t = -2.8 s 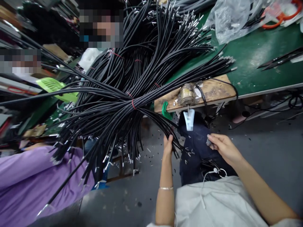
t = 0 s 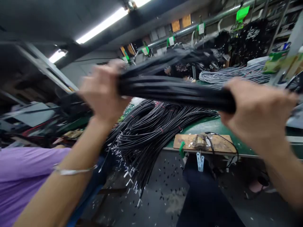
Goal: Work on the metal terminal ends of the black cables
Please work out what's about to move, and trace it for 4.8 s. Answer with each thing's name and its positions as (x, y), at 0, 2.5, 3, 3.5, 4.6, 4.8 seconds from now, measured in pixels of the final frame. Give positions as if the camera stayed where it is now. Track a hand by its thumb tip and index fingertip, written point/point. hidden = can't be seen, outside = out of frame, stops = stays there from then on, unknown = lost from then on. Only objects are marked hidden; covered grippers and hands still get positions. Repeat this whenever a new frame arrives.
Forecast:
black cable bundle with red tie: (168, 90) (162, 129) stops

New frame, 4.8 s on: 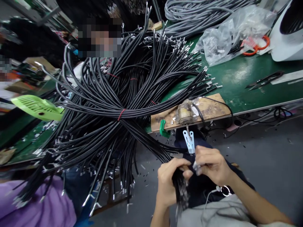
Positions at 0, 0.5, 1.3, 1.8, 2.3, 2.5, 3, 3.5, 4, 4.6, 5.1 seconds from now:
left hand: (192, 169)/(191, 169) (194, 177)/(197, 166) (190, 161)/(193, 162) (193, 159)/(197, 157) (189, 167)/(181, 170) (195, 170)/(191, 171) (186, 175)/(186, 171) (193, 172)/(199, 170) (193, 166)/(196, 164) (193, 164)/(196, 162) (195, 162)/(195, 163)
right hand: (190, 172)/(192, 175) (191, 169)/(197, 171) (184, 135)/(192, 145) (190, 131)/(182, 141) (204, 144)/(197, 146) (204, 155)/(206, 158) (205, 159)/(204, 160) (199, 157)/(202, 167) (196, 159)/(200, 162) (199, 152)/(200, 157) (202, 154)/(205, 150)

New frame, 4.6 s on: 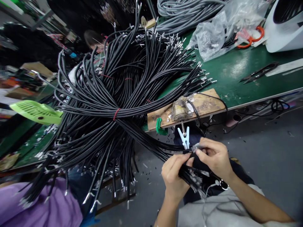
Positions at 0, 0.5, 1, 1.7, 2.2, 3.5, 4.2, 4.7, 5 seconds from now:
left hand: (190, 160)/(193, 158) (192, 157)/(192, 159) (187, 157)/(189, 166) (184, 155)/(187, 163) (193, 163)/(192, 166) (192, 163)/(196, 161) (193, 162)/(195, 164) (188, 156)/(188, 157) (186, 158)/(190, 163)
right hand: (196, 148)/(196, 153) (199, 149)/(201, 146) (191, 157)/(189, 153) (192, 152)/(188, 152) (190, 154)/(197, 164) (199, 168)/(197, 162) (190, 146)/(199, 156) (190, 148)/(190, 153) (192, 147)/(189, 150)

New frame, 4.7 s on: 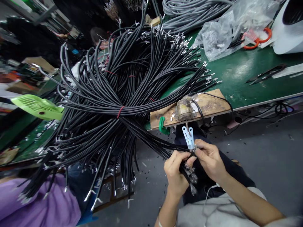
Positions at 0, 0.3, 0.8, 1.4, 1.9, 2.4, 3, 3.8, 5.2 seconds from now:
left hand: (191, 156)/(191, 157) (189, 158)/(193, 163) (186, 155)/(189, 163) (193, 162)/(195, 165) (185, 157)/(189, 167) (193, 165)/(194, 167) (192, 153)/(191, 157) (199, 176)/(192, 154) (188, 158)/(192, 160)
right hand: (194, 148)/(194, 153) (196, 147)/(193, 150) (191, 149)/(192, 153) (200, 145)/(201, 143) (195, 161)/(198, 158) (195, 159)/(199, 169) (188, 125)/(184, 136) (193, 171)/(184, 169) (196, 150)/(194, 157)

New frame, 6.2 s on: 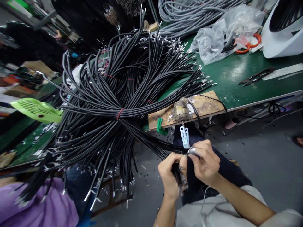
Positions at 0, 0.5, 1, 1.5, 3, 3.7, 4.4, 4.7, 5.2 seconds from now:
left hand: (184, 156)/(186, 165) (189, 159)/(189, 169) (190, 162)/(187, 164) (187, 151)/(188, 156) (191, 154)/(194, 158) (189, 160)/(189, 158) (188, 157)/(187, 158) (185, 157)/(188, 165) (190, 155)/(190, 160)
right hand: (193, 155)/(191, 156) (189, 161)/(190, 166) (186, 129)/(191, 140) (188, 127)/(178, 137) (186, 128)/(180, 138) (198, 157)/(195, 153) (192, 149)/(189, 155) (192, 146)/(191, 154) (197, 150)/(198, 147)

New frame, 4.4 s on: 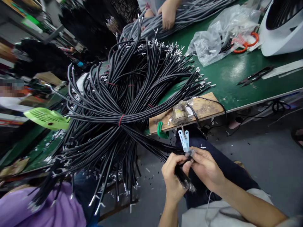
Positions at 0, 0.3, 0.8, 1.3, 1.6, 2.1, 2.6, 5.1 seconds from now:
left hand: (189, 161)/(188, 161) (185, 160)/(189, 169) (191, 158)/(191, 163) (192, 158)/(191, 163) (191, 158)/(191, 163) (191, 157)/(192, 162) (186, 159)/(188, 173) (200, 179)/(205, 179)
right hand: (192, 152)/(190, 158) (192, 149)/(191, 157) (198, 153)/(198, 150) (197, 152)/(195, 156) (196, 152)/(194, 156) (195, 151)/(194, 153) (193, 155)/(190, 152) (188, 170)/(204, 171)

